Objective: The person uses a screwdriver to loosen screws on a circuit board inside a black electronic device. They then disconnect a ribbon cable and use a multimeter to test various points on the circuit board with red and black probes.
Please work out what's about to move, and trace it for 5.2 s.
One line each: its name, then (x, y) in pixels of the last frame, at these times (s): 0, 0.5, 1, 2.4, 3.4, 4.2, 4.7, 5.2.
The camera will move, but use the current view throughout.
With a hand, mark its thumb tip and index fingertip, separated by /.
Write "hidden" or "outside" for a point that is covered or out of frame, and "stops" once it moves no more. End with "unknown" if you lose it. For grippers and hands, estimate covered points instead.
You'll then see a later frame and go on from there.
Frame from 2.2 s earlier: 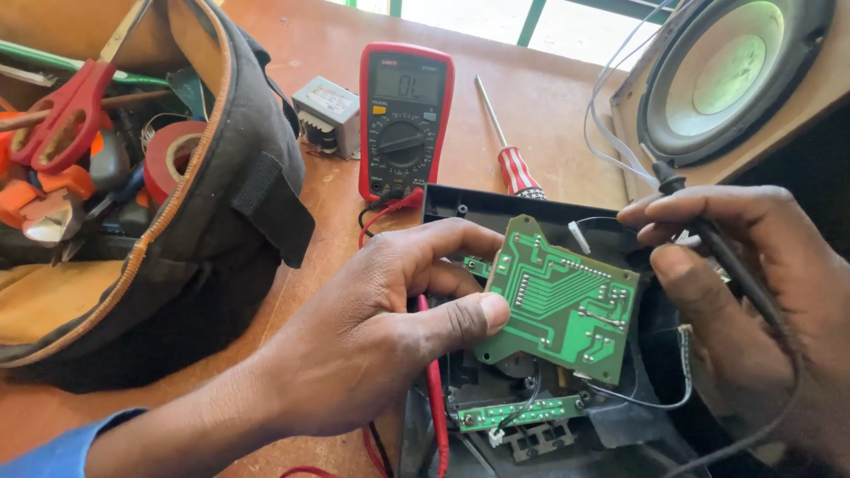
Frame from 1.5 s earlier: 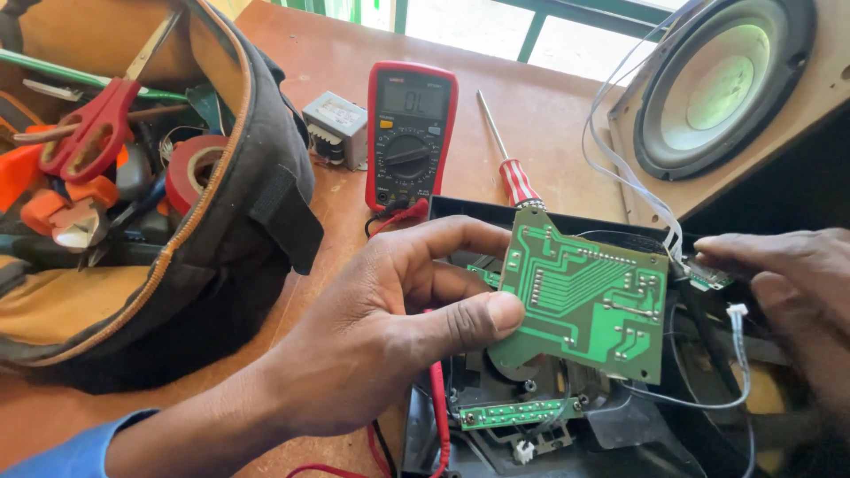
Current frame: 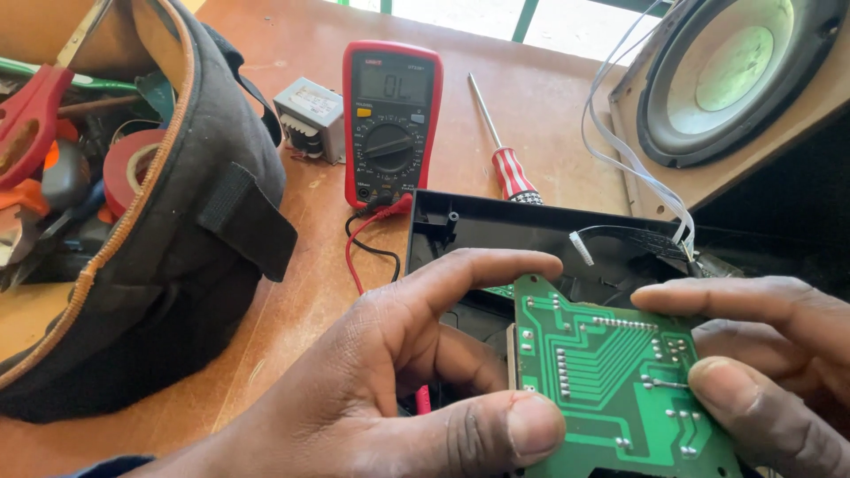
green and brown circuit board: (611, 385) (628, 400) (616, 419) (618, 423) (624, 426) (600, 419) (568, 367) (520, 374)
left hand: (542, 414)/(572, 276) (546, 455)/(571, 282) (512, 408)/(545, 406) (493, 401)/(544, 402) (544, 441)/(547, 448) outside/(565, 305) (519, 406)/(513, 248) (432, 277)/(438, 226)

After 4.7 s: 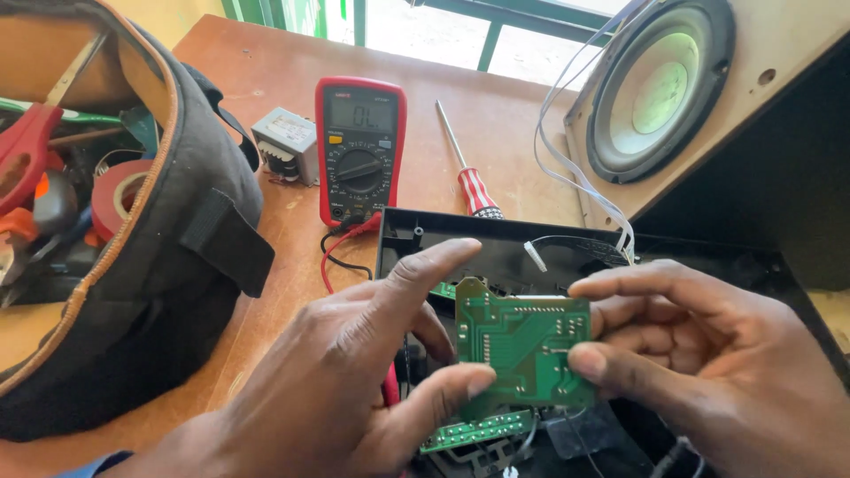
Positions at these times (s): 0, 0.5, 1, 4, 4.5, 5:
green and brown circuit board: (526, 348) (484, 355) stops
black multimeter probe: (656, 330) (656, 330) (663, 346) hidden hidden (635, 340)
red multimeter probe: (390, 385) (390, 385) (390, 385) (488, 334) stops
left hand: (482, 379)/(474, 245) (404, 272)/(409, 227) (364, 236)/(384, 214) (524, 327)/(510, 334) stops
right hand: (567, 368)/(564, 299) (628, 274)/(621, 272) (632, 315)/(647, 299) unknown

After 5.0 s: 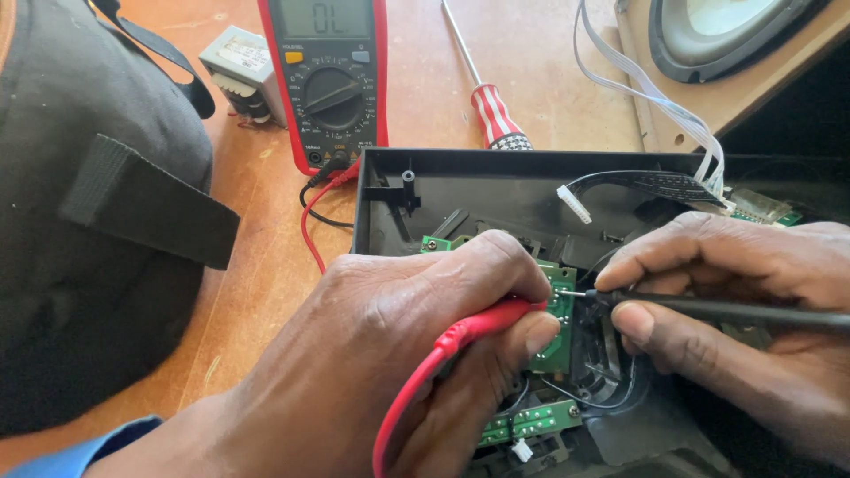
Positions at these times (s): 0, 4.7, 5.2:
red multimeter probe: (489, 321) (510, 387) (514, 395)
left hand: (545, 319)/(524, 319) (545, 425)/(549, 358) (533, 424)/(555, 350)

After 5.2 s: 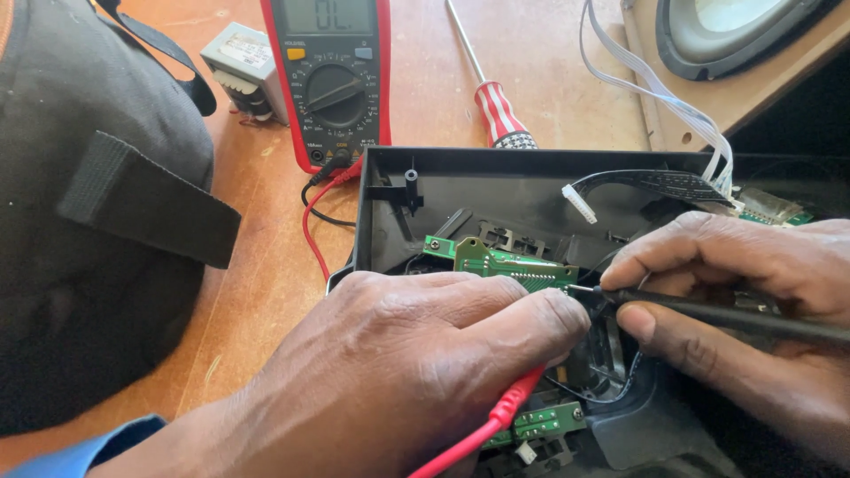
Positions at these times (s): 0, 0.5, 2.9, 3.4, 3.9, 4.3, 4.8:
green and brown circuit board: (518, 272) (518, 272) (627, 185) (662, 270) outside outside outside
black multimeter probe: hidden (716, 298) hidden (441, 198) stops
red multimeter probe: (518, 394) (491, 355) (470, 252) stops
stars-and-stripes screwdriver: (497, 109) (497, 109) (497, 109) (497, 109) (497, 109) (497, 109) outside
left hand: (538, 424)/(560, 349) (554, 369)/(569, 318) (319, 149)/(344, 143) outside unknown

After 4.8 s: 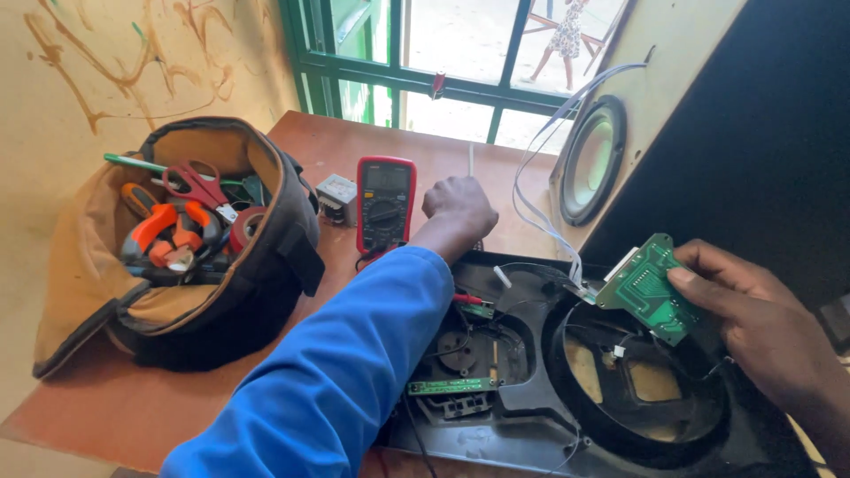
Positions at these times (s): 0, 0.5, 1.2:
green and brown circuit board: (653, 288) (459, 238) (726, 280)
stars-and-stripes screwdriver: (471, 166) (196, 189) (153, 249)
left hand: (489, 209)/(471, 206) (222, 124)/(173, 140) outside/(567, 424)
right hand: (667, 268)/(650, 281) (485, 217)/(467, 222) (753, 269)/(745, 269)

